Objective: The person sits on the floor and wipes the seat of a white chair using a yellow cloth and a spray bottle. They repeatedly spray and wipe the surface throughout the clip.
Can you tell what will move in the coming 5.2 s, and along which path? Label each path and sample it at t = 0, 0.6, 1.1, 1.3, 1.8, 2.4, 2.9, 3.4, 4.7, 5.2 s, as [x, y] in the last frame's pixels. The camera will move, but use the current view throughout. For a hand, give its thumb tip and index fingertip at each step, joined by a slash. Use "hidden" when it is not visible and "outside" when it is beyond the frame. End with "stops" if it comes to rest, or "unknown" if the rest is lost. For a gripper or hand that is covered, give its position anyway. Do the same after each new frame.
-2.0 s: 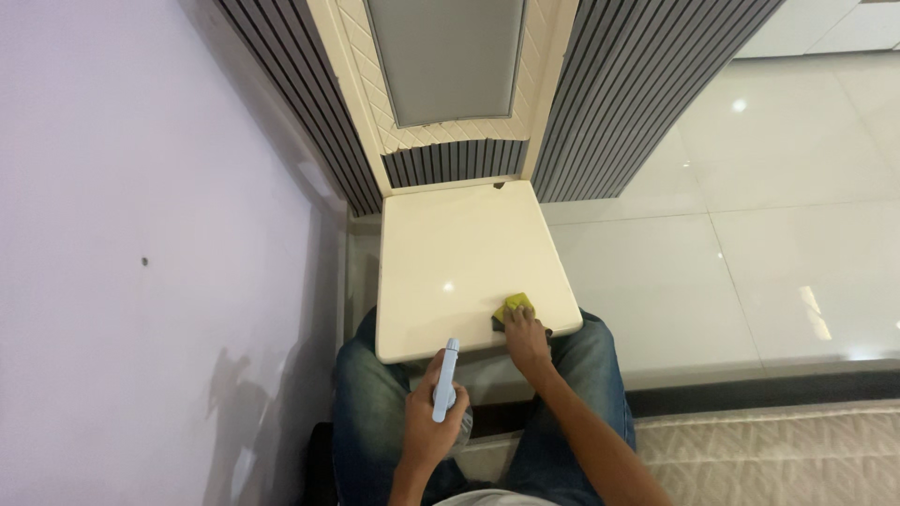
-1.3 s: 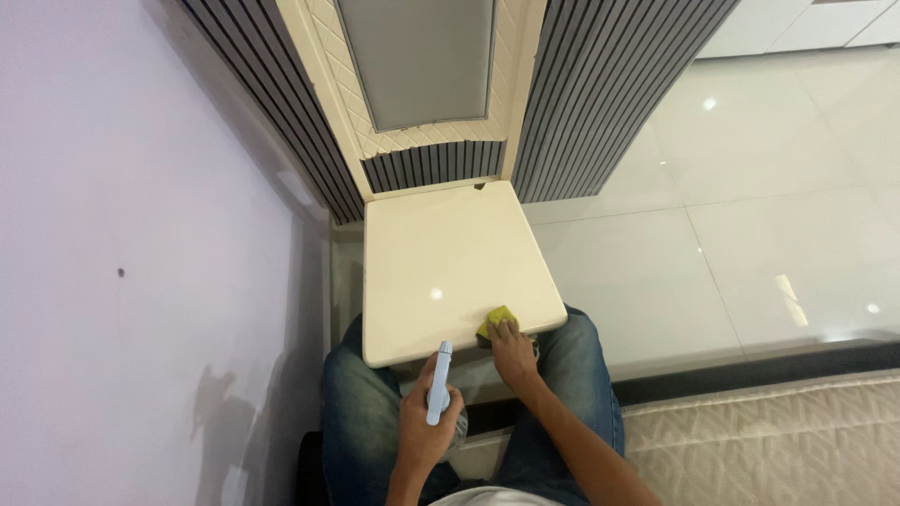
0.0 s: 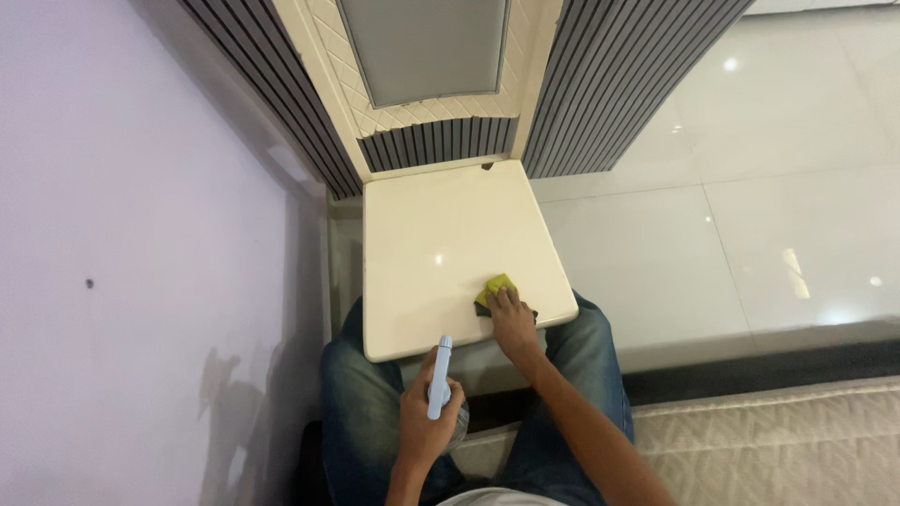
yellow and dark cleaning cloth: [496, 295] [494, 280] [487, 258] [485, 250] [484, 222] [494, 185] [503, 172] [527, 187] [557, 265] [565, 279]
clear spray bottle with pale blue trigger head: [444, 401] [439, 395] [432, 385] [429, 379] [427, 366] [427, 356] [421, 352] [425, 357] [436, 380] [435, 388]
left hand: [458, 387]/[437, 346] [454, 380]/[436, 346] [449, 371]/[424, 334] [445, 364]/[422, 329] [441, 354]/[419, 321] [442, 342]/[421, 317] [435, 341]/[425, 330] [439, 343]/[429, 330] [452, 366]/[429, 329] [451, 375]/[429, 334]
right hand: [499, 313]/[493, 292] [496, 297]/[487, 275] [493, 279]/[480, 254] [490, 269]/[478, 246] [492, 240]/[478, 217] [501, 200]/[488, 180] [513, 187]/[499, 168] [536, 205]/[525, 181] [559, 283]/[561, 256] [560, 291]/[571, 271]

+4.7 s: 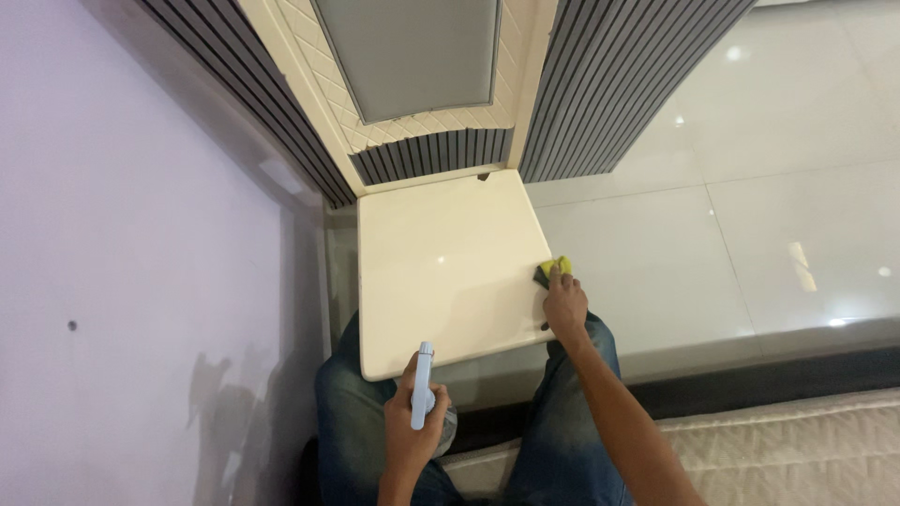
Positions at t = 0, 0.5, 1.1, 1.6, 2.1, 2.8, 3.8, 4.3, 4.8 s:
yellow and dark cleaning cloth: [554, 274] [562, 289] [567, 302] [556, 315] [528, 319] [506, 312] stops
clear spray bottle with pale blue trigger head: [427, 406] [426, 415] [419, 418] [424, 419] [421, 421] [423, 421] [432, 425] stops
left hand: [444, 391]/[420, 352] [442, 401]/[419, 358] [435, 405]/[409, 359] [439, 405]/[417, 358] [438, 405]/[419, 360] [440, 406]/[417, 362] [448, 410]/[425, 367] stops
right hand: [556, 293]/[558, 265] [557, 301]/[568, 281] [560, 305]/[570, 301] [543, 317]/[555, 309] [519, 328]/[527, 318] [501, 333]/[506, 308] [502, 333]/[500, 312] stops

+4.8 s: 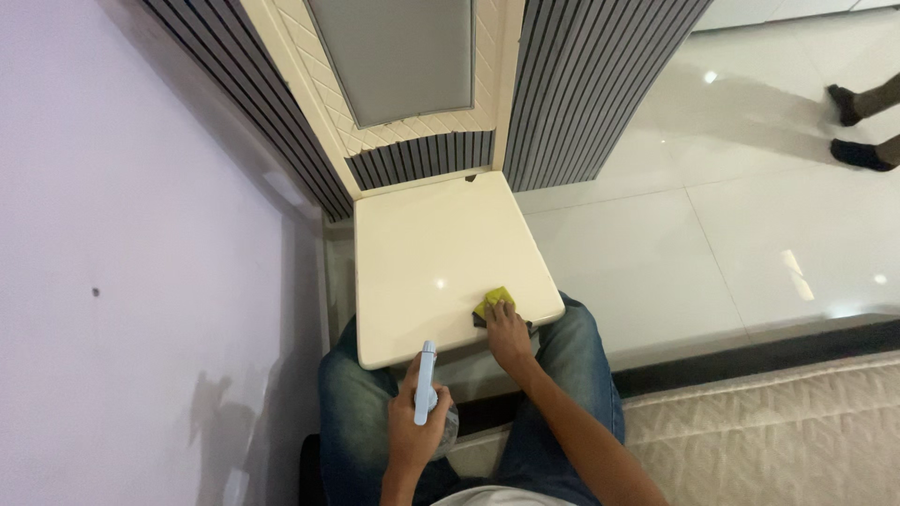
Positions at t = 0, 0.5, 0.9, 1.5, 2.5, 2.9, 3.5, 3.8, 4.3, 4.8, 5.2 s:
yellow and dark cleaning cloth: [496, 308] [493, 304] [491, 295] [486, 282] [470, 238] [467, 213] [488, 183] [504, 186] [522, 221] [539, 255] [551, 272]
clear spray bottle with pale blue trigger head: [429, 406] [432, 406] [434, 402] [433, 393] [427, 375] [425, 356] [419, 349] [417, 351] [421, 368] [427, 388] [429, 395]
left hand: [445, 391]/[424, 354] [448, 393]/[428, 353] [449, 390]/[432, 356] [449, 380]/[427, 345] [441, 363]/[430, 345] [439, 346]/[420, 317] [432, 337]/[413, 308] [430, 340]/[410, 311] [437, 352]/[427, 335] [440, 373]/[418, 339] [444, 380]/[420, 344]
right hand: [496, 327]/[492, 304] [494, 324]/[489, 299] [492, 315]/[487, 291] [488, 302]/[481, 279] [474, 259]/[463, 235] [474, 234]/[462, 211] [501, 201]/[483, 179] [516, 207]/[500, 185] [532, 243]/[520, 217] [545, 277]/[539, 250] [553, 291]/[552, 265]

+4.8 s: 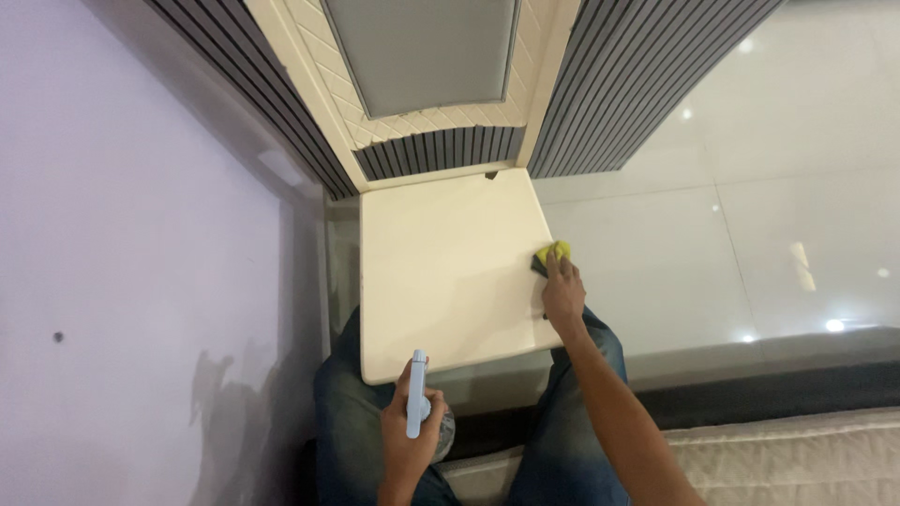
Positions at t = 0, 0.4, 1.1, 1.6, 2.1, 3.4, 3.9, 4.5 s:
yellow and dark cleaning cloth: [551, 260] [563, 279] [576, 305] [563, 319] [518, 325] [473, 326] [477, 360] [477, 360]
clear spray bottle with pale blue trigger head: [425, 413] [427, 422] [419, 430] [416, 430] [415, 436] [425, 430] [452, 409] [485, 400]
left hand: [440, 397]/[418, 359] [443, 407]/[420, 366] [435, 412]/[412, 369] [433, 415]/[410, 369] [431, 419]/[408, 374] [443, 411]/[412, 370] [476, 396]/[440, 352] [511, 395]/[476, 348]
right hand: [555, 282]/[552, 253] [562, 298]/[564, 271] [567, 316]/[582, 295] [554, 323]/[569, 307] [508, 337]/[517, 315] [465, 346]/[466, 326] [451, 434]/[451, 359] [461, 406]/[470, 372]

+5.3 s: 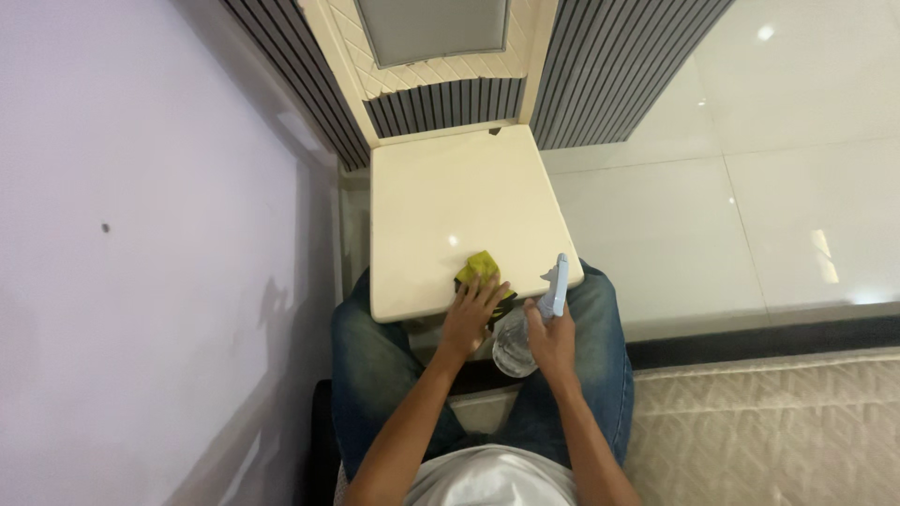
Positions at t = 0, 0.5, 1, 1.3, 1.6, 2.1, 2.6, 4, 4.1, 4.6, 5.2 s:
yellow and dark cleaning cloth: [482, 280] [478, 281] [479, 279] [447, 283] [413, 288] [414, 299] [407, 278] [414, 301] [420, 302] [439, 282] [443, 301]
clear spray bottle with pale blue trigger head: [532, 327] [533, 325] [528, 323] [520, 323] [503, 322] [496, 326] [500, 327] stops
left hand: [486, 331]/[505, 285] [490, 308]/[492, 283] [476, 294]/[469, 256] [448, 310]/[459, 279] [420, 314]/[420, 281] [425, 326]/[423, 293] [415, 295]/[414, 268] [425, 325]/[420, 292] [429, 327]/[426, 292] [447, 301]/[447, 271] [450, 322]/[451, 292]
right hand: [529, 301]/[534, 295] [530, 300]/[536, 301] [523, 301]/[535, 278] [508, 290]/[508, 279] [486, 293]/[485, 278] [474, 299]/[474, 283] [478, 303]/[478, 284] stops

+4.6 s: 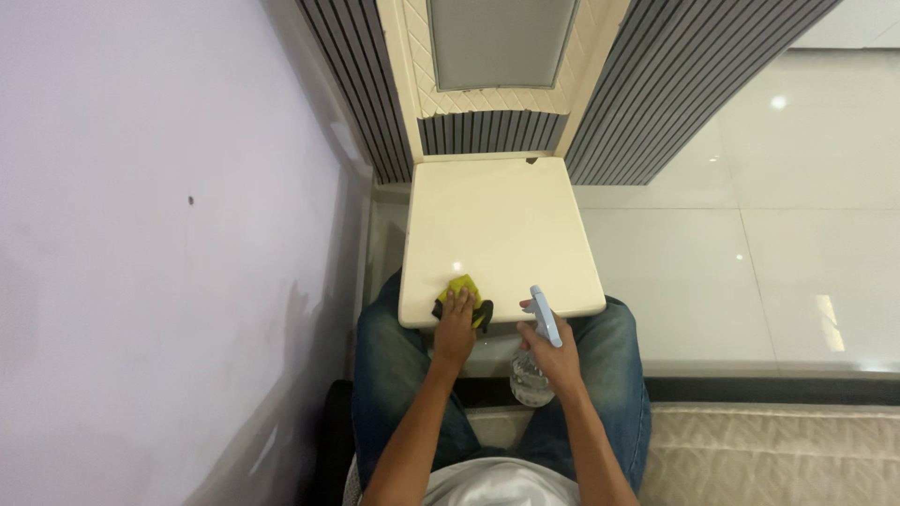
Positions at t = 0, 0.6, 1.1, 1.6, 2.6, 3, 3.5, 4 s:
yellow and dark cleaning cloth: [463, 302] [466, 321] [464, 295] [468, 249] [468, 198] [471, 250] [474, 303] [443, 318]
clear spray bottle with pale blue trigger head: [537, 354] [533, 359] [536, 352] [537, 330] [538, 303] [544, 318] [540, 348] [535, 361]
left hand: [467, 322]/[471, 292] [469, 342]/[474, 314] [469, 318]/[474, 288] [473, 270]/[478, 240] [473, 219]/[477, 190] [477, 273]/[481, 242] [481, 329]/[484, 296] [453, 345]/[451, 312]
right hand: [520, 326]/[521, 308] [515, 330]/[515, 311] [518, 326]/[519, 306] [518, 308]/[519, 290] [522, 286]/[522, 269] [529, 298]/[530, 278] [524, 318]/[524, 295] [514, 331]/[514, 307]

